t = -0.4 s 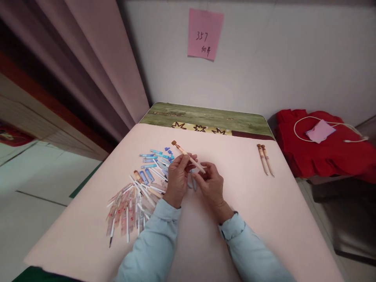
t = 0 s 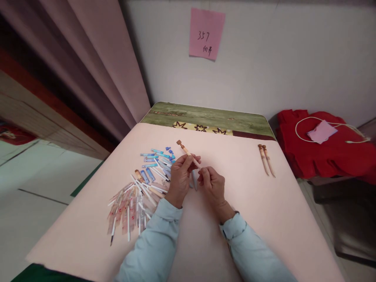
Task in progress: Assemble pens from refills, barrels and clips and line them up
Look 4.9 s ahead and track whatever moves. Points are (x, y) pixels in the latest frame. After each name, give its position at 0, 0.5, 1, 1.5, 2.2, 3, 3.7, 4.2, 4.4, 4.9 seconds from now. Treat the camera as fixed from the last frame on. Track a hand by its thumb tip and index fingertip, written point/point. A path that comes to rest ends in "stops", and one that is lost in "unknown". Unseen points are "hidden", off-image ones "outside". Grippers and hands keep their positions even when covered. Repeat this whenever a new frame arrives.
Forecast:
beige pen with brown bear topper: (190, 157) (194, 160) (188, 159) (187, 158) (195, 159) (193, 160) (188, 164) (189, 165) (189, 166) (248, 149)
left hand: (193, 157)/(194, 157) (196, 157)/(196, 158) (188, 156)/(189, 156) (188, 155)/(188, 158) (199, 159)/(200, 162) (197, 158)/(198, 162) (178, 152)/(180, 146) (178, 153)/(180, 145) (177, 152)/(177, 145) (178, 150)/(183, 150)
right hand: (204, 169)/(200, 174) (199, 171)/(199, 171) (212, 165)/(199, 171) (211, 165)/(200, 173) (199, 171)/(195, 170) (197, 171)/(197, 172) (196, 174)/(196, 175) (195, 175)/(196, 171) (195, 175)/(196, 175) (251, 156)/(252, 157)

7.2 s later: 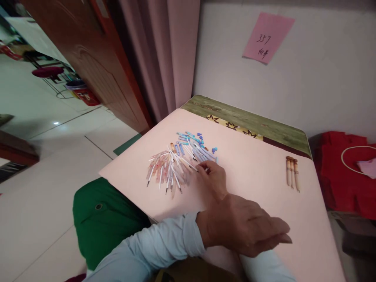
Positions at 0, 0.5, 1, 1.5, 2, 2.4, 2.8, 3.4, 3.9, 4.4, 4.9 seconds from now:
long beige pen barrel: (191, 164) (192, 168) (239, 153) (233, 153) (229, 153) (232, 156) (231, 156) (230, 154) (217, 157) stops
white pen refill: hidden hidden hidden hidden hidden hidden hidden (193, 156) (202, 138) (207, 143) (205, 141)
left hand: (287, 243)/(286, 229) (280, 231)/(272, 220) (189, 149)/(189, 150) (203, 149)/(208, 145) (190, 143)/(189, 144) (186, 154)/(186, 154) (190, 148)/(186, 149) (195, 150)/(189, 149) (203, 134)/(200, 138) (210, 139)/(206, 143) (209, 137)/(205, 141)
right hand: (198, 166)/(198, 168) (191, 170)/(191, 171) (239, 156)/(237, 156) (233, 156)/(231, 154) (230, 156)/(228, 155) (230, 156)/(230, 157) (229, 158)/(229, 159) (229, 157)/(228, 157) (219, 164)/(216, 162) stops

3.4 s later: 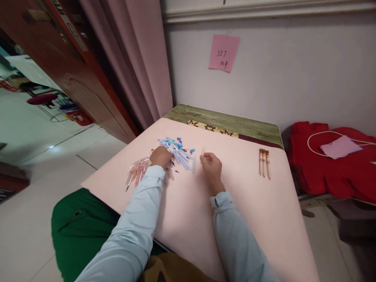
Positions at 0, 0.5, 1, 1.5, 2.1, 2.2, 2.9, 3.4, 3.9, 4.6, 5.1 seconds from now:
long beige pen barrel: (203, 154) (190, 158) (188, 158) (188, 158) (191, 157) (194, 154) (207, 144) (205, 146) (200, 149) (199, 152) (198, 153)
white pen refill: (172, 161) (170, 142) (176, 146) (174, 144) (184, 153) hidden hidden hidden hidden hidden hidden
left hand: (173, 155)/(168, 154) (171, 138)/(170, 142) (178, 141)/(176, 146) (176, 140)/(174, 144) (190, 148)/(187, 151) (188, 141)/(188, 146) (196, 134)/(197, 135) (176, 163)/(178, 165) (180, 166)/(180, 169) (150, 160)/(152, 160) (153, 153)/(152, 151)
right hand: (202, 156)/(203, 157) (191, 164)/(190, 162) (191, 165)/(189, 163) (191, 165)/(189, 164) (192, 162)/(191, 160) (195, 159)/(195, 157) (206, 149)/(205, 150) (204, 151)/(203, 151) (199, 155)/(199, 155) (198, 158)/(198, 157) (198, 159)/(197, 158)

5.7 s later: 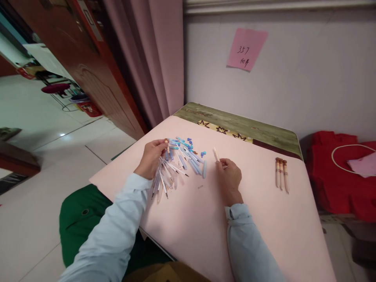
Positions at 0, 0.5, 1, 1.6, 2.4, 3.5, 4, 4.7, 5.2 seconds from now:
short orange upper pen barrel: (166, 146) (192, 189) (190, 199) (192, 199) (178, 203) (172, 214) (193, 179) (199, 183) (198, 184)
left hand: (170, 143)/(169, 143) (193, 186)/(195, 186) (188, 194)/(194, 193) (188, 198)/(197, 197) (170, 199)/(183, 200) (164, 209)/(179, 212) (191, 176)/(194, 174) (196, 181)/(197, 180) (196, 183)/(198, 183)
right hand: (220, 163)/(220, 162) (218, 163)/(219, 161) (187, 168)/(183, 167) (184, 165)/(180, 164) (167, 153)/(167, 153) (157, 151)/(159, 152) (211, 177)/(216, 175) (203, 194)/(203, 189) (202, 194)/(202, 188)

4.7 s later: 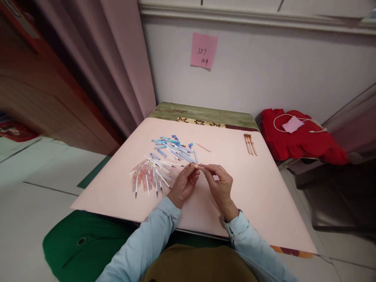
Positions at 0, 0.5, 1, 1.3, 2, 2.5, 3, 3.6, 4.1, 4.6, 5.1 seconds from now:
long beige pen barrel: (203, 147) (203, 147) (203, 147) (203, 147) (203, 147) (203, 147) (203, 147) (212, 154) (211, 173) (211, 167) hidden
short orange upper pen barrel: (196, 167) (197, 168) (189, 165) (194, 167) (196, 167) (195, 168) (196, 167) (196, 165) (196, 165) (197, 167) (195, 175)
left hand: (194, 166)/(194, 165) (195, 167)/(196, 167) (187, 164)/(188, 164) (190, 166)/(192, 165) (191, 165)/(193, 165) (193, 167)/(194, 167) (191, 165)/(194, 166) (193, 166)/(194, 164) (193, 165)/(193, 165) (194, 167)/(195, 166) (196, 173)/(196, 173)
right hand: (205, 170)/(203, 167) (204, 171)/(202, 167) (205, 171)/(202, 170) (202, 172)/(200, 174) (201, 169)/(200, 170) (199, 170)/(201, 171) (203, 155)/(205, 161) (217, 159)/(216, 158) (218, 179)/(215, 176) (219, 171)/(217, 170) (191, 161)/(189, 161)

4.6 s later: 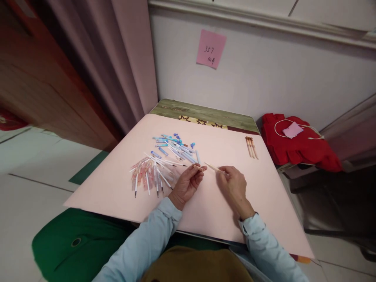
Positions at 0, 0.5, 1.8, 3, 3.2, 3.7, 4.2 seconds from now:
long beige pen barrel: (214, 168) hidden (206, 164) hidden hidden hidden (214, 167)
short orange upper pen barrel: (200, 168) (200, 176) (198, 167) (199, 168) stops
right hand: (222, 172)/(220, 171) (195, 161)/(192, 161) (206, 170)/(205, 171) (201, 171)/(204, 172) (203, 171)/(206, 173) (203, 171)/(205, 171) (217, 163)/(217, 165)

